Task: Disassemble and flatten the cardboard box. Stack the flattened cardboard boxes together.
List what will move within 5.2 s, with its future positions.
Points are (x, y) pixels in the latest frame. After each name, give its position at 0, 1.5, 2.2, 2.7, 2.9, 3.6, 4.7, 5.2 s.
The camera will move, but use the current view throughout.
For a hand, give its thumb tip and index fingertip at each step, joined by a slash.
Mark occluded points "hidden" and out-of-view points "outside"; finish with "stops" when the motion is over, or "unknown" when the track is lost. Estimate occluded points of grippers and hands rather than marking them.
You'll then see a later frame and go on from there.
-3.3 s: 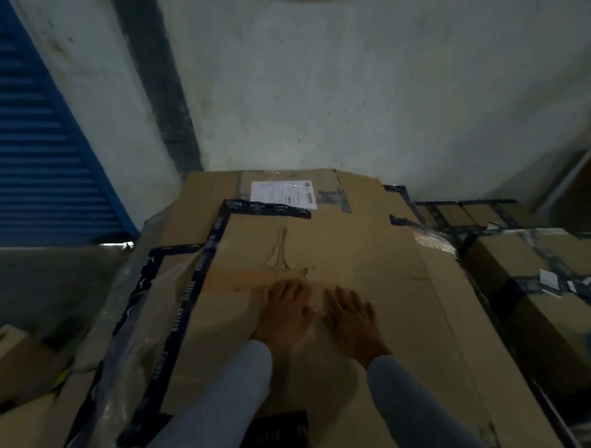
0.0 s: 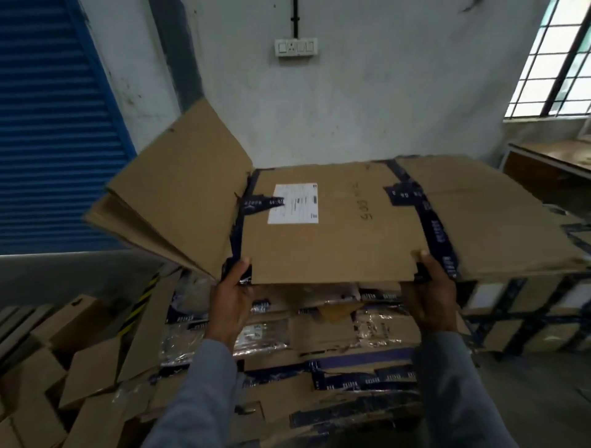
flattened box with blue tape and white label: (332, 222) (303, 267) (302, 263) (447, 288) stops
left hand: (249, 261)/(253, 251) (259, 291)/(260, 290) (278, 302)/(278, 301) (387, 361)/(390, 366) (465, 410)/(468, 414) outside outside outside
right hand: (423, 248)/(411, 241) (354, 271)/(353, 283) (361, 292)/(356, 294) (493, 386)/(486, 386) outside outside outside outside

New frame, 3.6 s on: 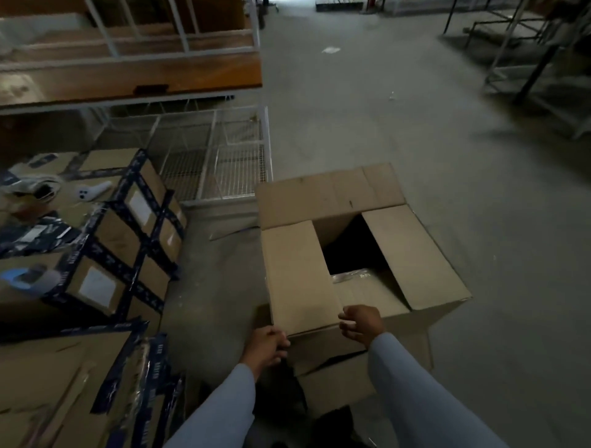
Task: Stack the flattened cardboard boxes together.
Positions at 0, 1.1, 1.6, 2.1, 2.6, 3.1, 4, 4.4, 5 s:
large brown cardboard box with clear tape: (356, 263) (351, 250) (333, 253) (338, 254) (350, 254) (353, 257) (351, 250) (363, 270) (363, 282)
left hand: (281, 337)/(285, 339) (305, 297)/(298, 284) (292, 336)/(267, 318) (298, 336)/(265, 314) (294, 340)/(263, 316) (296, 339)/(265, 316) (274, 306)/(270, 313) (275, 318)/(273, 323) (271, 354)/(269, 351)
right hand: (346, 314)/(342, 314) (297, 350)/(292, 338) (353, 303)/(353, 301) (406, 287)/(414, 283) (459, 276)/(466, 261) (420, 279)/(425, 275) (312, 259)/(321, 263) (311, 335)/(316, 320) (292, 359)/(291, 338)

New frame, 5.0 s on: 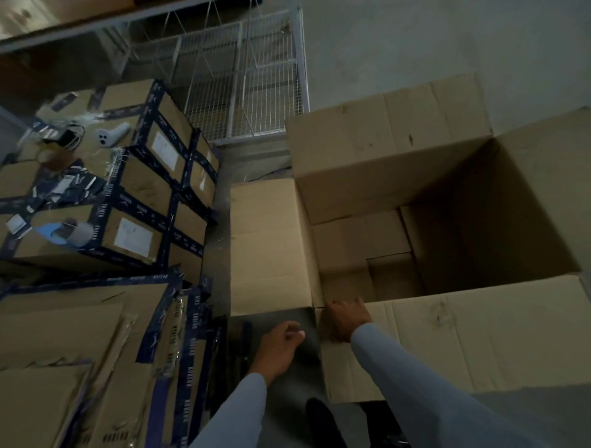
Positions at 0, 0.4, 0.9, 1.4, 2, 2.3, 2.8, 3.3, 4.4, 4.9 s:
large brown cardboard box with clear tape: (420, 249) (423, 246) (373, 301) outside (374, 443) (413, 428) (412, 340) (379, 297) (324, 293) (353, 300)
left hand: (302, 331)/(300, 325) (312, 324)/(315, 318) (367, 328)/(370, 280) (350, 358)/(338, 337) (434, 357)/(384, 342) (552, 258)/(435, 241) (467, 41)/(407, 116) (366, 158)/(328, 183) (444, 360)/(410, 285) (480, 317)/(423, 267)
right hand: (327, 333)/(327, 308) (334, 325)/(331, 314) (396, 298)/(391, 293) (386, 319)/(398, 316) (473, 300)/(448, 278) (557, 228)/(530, 205) (518, 125)/(526, 79) (433, 259)/(438, 223) (483, 296)/(473, 264) (499, 263)/(477, 253)

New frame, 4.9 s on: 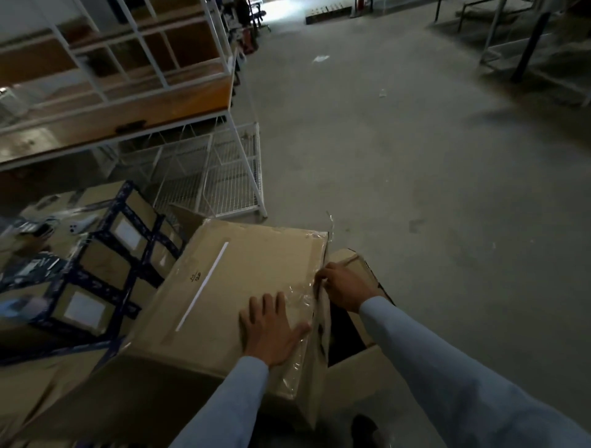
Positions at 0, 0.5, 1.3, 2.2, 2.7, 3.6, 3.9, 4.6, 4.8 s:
large brown cardboard box with clear tape: (222, 319) (231, 312) (236, 310) (235, 308) (234, 309) (239, 305) (239, 305) (237, 303) (233, 302)
left hand: (309, 320)/(279, 292) (310, 307)/(282, 282) (323, 314)/(286, 280) (322, 314)/(285, 281) (319, 315)/(282, 282) (322, 305)/(302, 268) (329, 303)/(333, 280) (310, 293)/(312, 280) (305, 295)/(308, 280)
right hand: (327, 282)/(316, 278) (332, 281)/(321, 274) (319, 310)/(327, 282) (313, 290)/(302, 285) (319, 289)/(309, 287) (347, 302)/(332, 296) (340, 300)/(329, 292) (382, 337)/(374, 328) (416, 365)/(413, 363)

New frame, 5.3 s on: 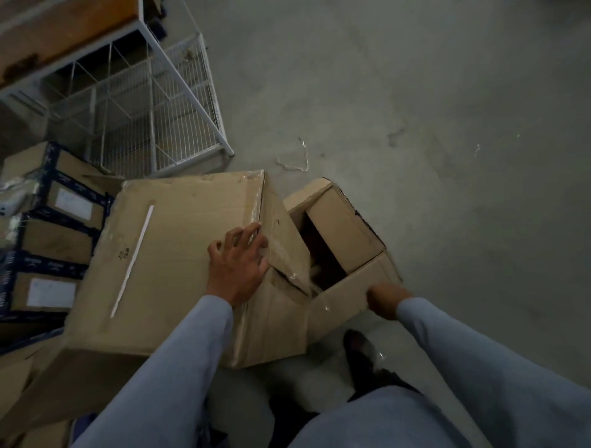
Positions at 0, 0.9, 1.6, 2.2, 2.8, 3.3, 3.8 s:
large brown cardboard box with clear tape: (175, 282) (194, 271) (225, 263) (236, 270) (245, 271) (248, 276) (240, 273)
left hand: (263, 262)/(262, 246) (287, 295)/(293, 257) (297, 298)/(298, 273) (308, 309)/(309, 286) (306, 310)/(309, 287) (309, 312)/(310, 292) (310, 329)/(308, 311)
right hand: (371, 303)/(373, 305) (288, 272)/(290, 278) (375, 317)/(378, 317) (381, 318)/(380, 319) (312, 296)/(312, 301) (386, 355)/(385, 355) (385, 404)/(385, 410)

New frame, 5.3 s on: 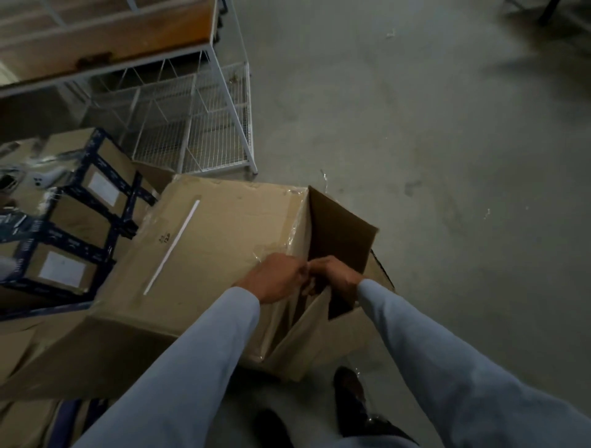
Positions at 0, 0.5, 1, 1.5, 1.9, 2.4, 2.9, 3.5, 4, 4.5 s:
large brown cardboard box with clear tape: (212, 282) (200, 283) (189, 289) (169, 295) (173, 294) (191, 297) (208, 293) (195, 294) (157, 248) (142, 261)
left hand: (301, 274)/(306, 275) (283, 282)/(303, 273) (274, 302)/(285, 276) (250, 317)/(254, 276) (218, 302)/(227, 276) (114, 284)/(115, 282) (133, 286)/(137, 294) (95, 257)/(103, 253) outside outside
right hand: (306, 269)/(302, 279) (281, 345)/(278, 347) (275, 339)/(270, 344) (302, 310)/(311, 296) (229, 316)/(239, 310) (265, 306)/(267, 316) (266, 313)/(270, 316) (288, 263)/(339, 238) (267, 149)/(293, 102) (170, 154)/(167, 131)

